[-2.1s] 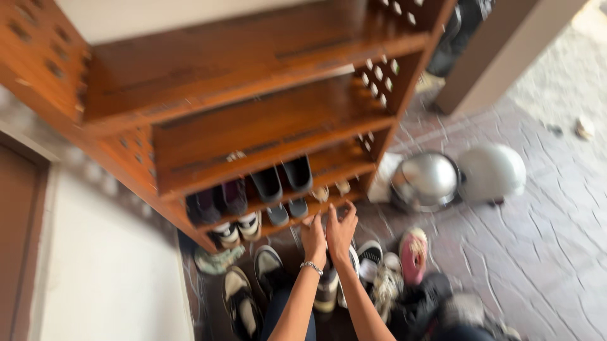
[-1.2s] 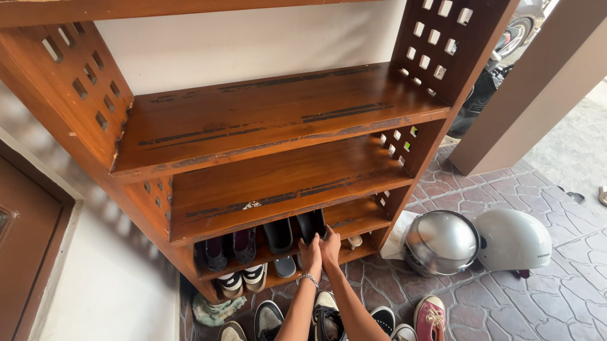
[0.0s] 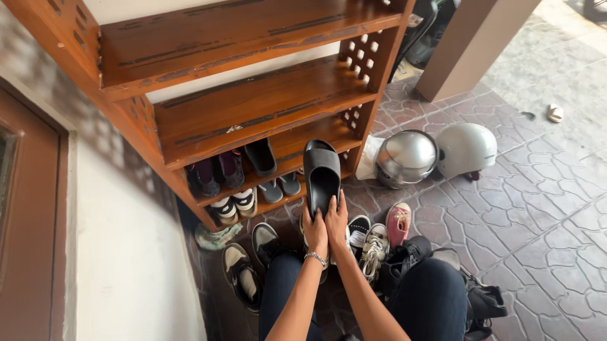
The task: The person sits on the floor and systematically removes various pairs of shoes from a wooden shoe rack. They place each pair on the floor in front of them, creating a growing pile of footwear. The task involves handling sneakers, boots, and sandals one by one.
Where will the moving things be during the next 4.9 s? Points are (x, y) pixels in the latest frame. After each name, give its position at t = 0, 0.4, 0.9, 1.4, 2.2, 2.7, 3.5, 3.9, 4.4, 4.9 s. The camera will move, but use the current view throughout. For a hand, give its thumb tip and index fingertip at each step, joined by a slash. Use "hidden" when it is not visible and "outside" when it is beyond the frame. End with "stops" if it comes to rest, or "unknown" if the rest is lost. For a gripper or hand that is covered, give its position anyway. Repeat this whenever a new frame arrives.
black slide sandal: (322, 175) (359, 187) (431, 236) (443, 257) (433, 260) stops
black slide sandal: (261, 157) (261, 157) (261, 157) (261, 157) (261, 157) (261, 157) (261, 164) (267, 168) (309, 190) (366, 213)
left hand: (318, 211)/(307, 198) (348, 220)/(341, 205) (409, 264)/(406, 248) (420, 279)/(414, 262) (406, 262)/(393, 260) (313, 203)/(316, 204) (262, 172)/(252, 174) (271, 187)/(262, 189) (306, 223)/(293, 215) (353, 245)/(343, 232)
right hand: (333, 198)/(340, 190) (366, 211)/(374, 204) (429, 264)/(440, 263) (437, 284)/(444, 285) (424, 264)/(442, 264) (334, 191)/(345, 186) (272, 168)/(275, 154) (284, 187)/(285, 172) (320, 218)/(324, 206) (371, 243)/(378, 229)

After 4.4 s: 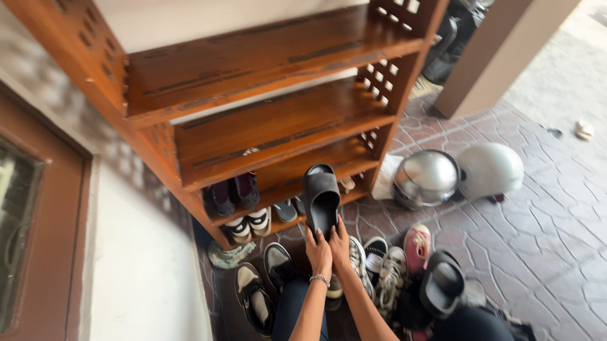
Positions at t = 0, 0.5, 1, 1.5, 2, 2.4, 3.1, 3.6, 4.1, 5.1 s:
black slide sandal: (322, 199) (370, 219) (402, 253) (394, 269) stops
black shoe with purple lining: (247, 190) (247, 190) (247, 190) (247, 190) (247, 190) (247, 190) (247, 190) (247, 192) (252, 197) (355, 228)
left hand: (318, 231)/(306, 223) (364, 253)/(354, 241) (394, 278)/(387, 267) (389, 291)/(378, 279) (387, 287)/(379, 277) (356, 254)/(357, 257) (249, 205)/(238, 206) (250, 205)/(245, 204) (256, 209)/(244, 207) (352, 258)/(349, 246)
right hand: (333, 226)/(336, 214) (382, 252)/(389, 239) (411, 284)/(420, 275) (406, 288)/(421, 288) (405, 279)/(422, 275) (370, 243)/(379, 235) (257, 190)/(261, 189) (254, 195)/(260, 200) (264, 210)/(266, 200) (362, 265)/(368, 244)

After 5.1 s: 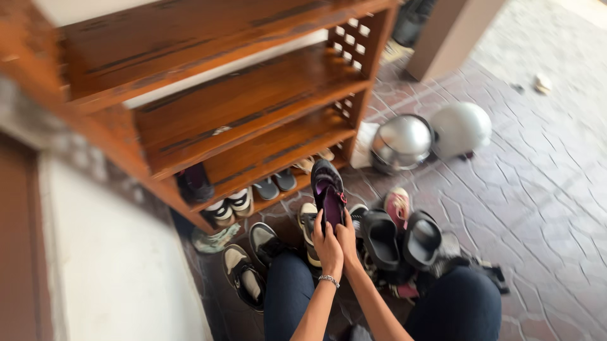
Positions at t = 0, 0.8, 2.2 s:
black shoe with purple lining: (328, 194) (471, 245) (469, 253)
left hand: (327, 223)/(323, 212) (451, 264)/(452, 251) (428, 259)/(425, 257)
right hand: (338, 229)/(342, 208) (451, 275)/(467, 262) (449, 264)/(490, 264)

